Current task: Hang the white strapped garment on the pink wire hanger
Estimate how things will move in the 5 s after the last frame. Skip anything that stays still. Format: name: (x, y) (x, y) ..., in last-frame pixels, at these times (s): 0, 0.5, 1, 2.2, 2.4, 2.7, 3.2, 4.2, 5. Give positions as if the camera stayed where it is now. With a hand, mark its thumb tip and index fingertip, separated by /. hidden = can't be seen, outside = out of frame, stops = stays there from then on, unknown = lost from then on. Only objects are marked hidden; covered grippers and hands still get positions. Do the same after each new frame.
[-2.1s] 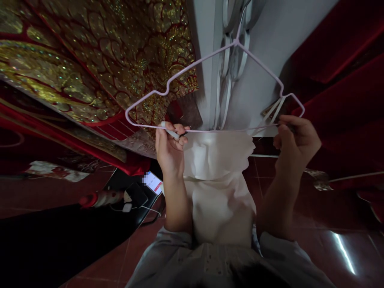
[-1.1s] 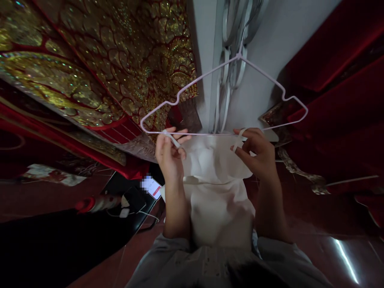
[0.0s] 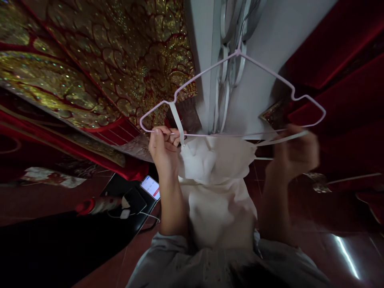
pink wire hanger: (234, 98) (230, 97) (235, 99) (225, 99) (227, 98) (228, 98) (237, 98) (228, 96) (241, 96)
left hand: (157, 125)/(166, 136) (156, 121)/(165, 135) (162, 128)/(173, 138) (166, 131)/(176, 141) (166, 130)/(177, 141) (165, 130)/(175, 141) (168, 129)/(176, 142) (167, 128)/(175, 142) (144, 136)/(143, 128)
right hand: (275, 136)/(287, 129) (260, 119)/(280, 100) (217, 155)/(218, 137) unknown

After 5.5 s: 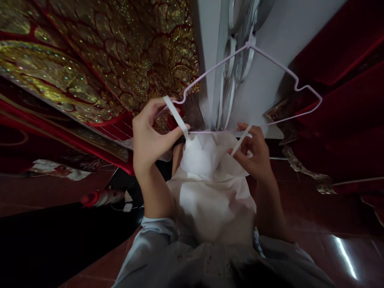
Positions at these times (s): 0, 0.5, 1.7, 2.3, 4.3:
pink wire hanger: (241, 93) (240, 94) (233, 94) (236, 94) (236, 93)
left hand: (184, 117)/(170, 107) (147, 118)/(164, 129) (139, 118)/(162, 131) (116, 121)/(134, 107) (161, 120)/(171, 134)
right hand: (227, 151)/(236, 127) (232, 149)/(240, 128) (222, 153)/(221, 131) (223, 148)/(222, 131) unknown

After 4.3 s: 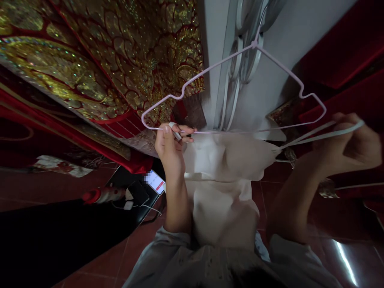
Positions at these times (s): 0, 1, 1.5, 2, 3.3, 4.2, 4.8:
pink wire hanger: (241, 94) (237, 95) (237, 95) (232, 94) stops
left hand: (165, 119)/(175, 133) (185, 117)/(170, 97) (167, 115)/(170, 117) (168, 111)/(173, 124) (137, 121)/(152, 114) (171, 120)/(178, 131) (170, 120)/(178, 130)

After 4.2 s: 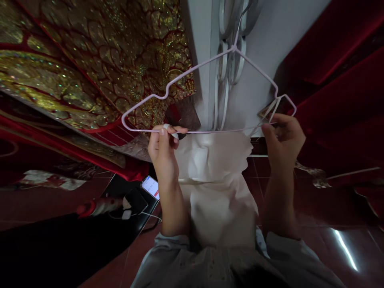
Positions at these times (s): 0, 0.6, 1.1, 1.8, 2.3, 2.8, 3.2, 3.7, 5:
pink wire hanger: (218, 95) (220, 95) (223, 95) (238, 95) (232, 96) (229, 95) (220, 96) (221, 96) (225, 96)
left hand: (163, 125)/(171, 135) (162, 125)/(171, 134) (174, 128)/(177, 133) (176, 116)/(159, 99) (171, 103)/(169, 110) (157, 129)/(165, 137) (150, 126)/(158, 136) stops
right hand: (262, 124)/(269, 119) (308, 107)/(313, 90) (243, 137)/(243, 122) (239, 143)/(242, 128) (240, 141)/(242, 130) (271, 129)/(273, 115) (301, 121)/(308, 117) (304, 111)/(311, 119) (289, 99)/(279, 105)

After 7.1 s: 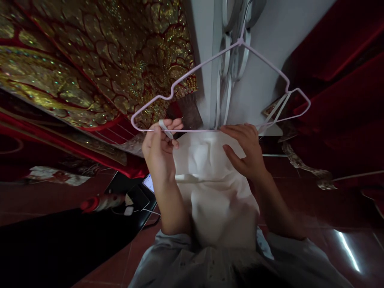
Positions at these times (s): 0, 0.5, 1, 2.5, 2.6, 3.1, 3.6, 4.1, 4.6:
pink wire hanger: (228, 91) (228, 91) (230, 90) (239, 91) (236, 91) (232, 93) (228, 91) (238, 92) (220, 92)
left hand: (155, 123)/(166, 127) (157, 123)/(168, 132) (159, 124)/(169, 130) (164, 124)/(170, 131) (162, 123)/(167, 132) (159, 121)/(163, 129) (178, 132)/(183, 137) (138, 121)/(140, 111) (162, 123)/(170, 132)
right hand: (228, 145)/(222, 131) (277, 119)/(270, 111) (324, 127)/(351, 108) (287, 133)/(293, 122) (325, 120)/(324, 114) (305, 106)/(310, 97) (224, 146)/(224, 131) (235, 141)/(233, 128) (266, 128)/(267, 122)

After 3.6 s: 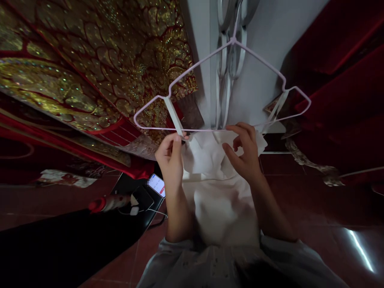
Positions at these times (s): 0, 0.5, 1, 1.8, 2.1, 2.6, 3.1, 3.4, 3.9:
pink wire hanger: (226, 90) (237, 91) (218, 91) (228, 91) (241, 90) (238, 90) (234, 90) (227, 91) (226, 91)
left hand: (178, 133)/(184, 137) (139, 123)/(141, 113) (162, 124)/(171, 132) (171, 127)/(178, 133) (140, 135)/(136, 128) (182, 122)/(170, 112) (173, 124)/(166, 121) (170, 123)/(163, 125) (172, 124)/(165, 126)
right hand: (225, 145)/(224, 130) (235, 140)/(233, 127) (266, 125)/(267, 120) (264, 132)/(270, 120) (244, 140)/(252, 115) (242, 145)/(250, 121) (249, 141)/(263, 121) (294, 108)/(309, 99) (291, 105)/(302, 85)

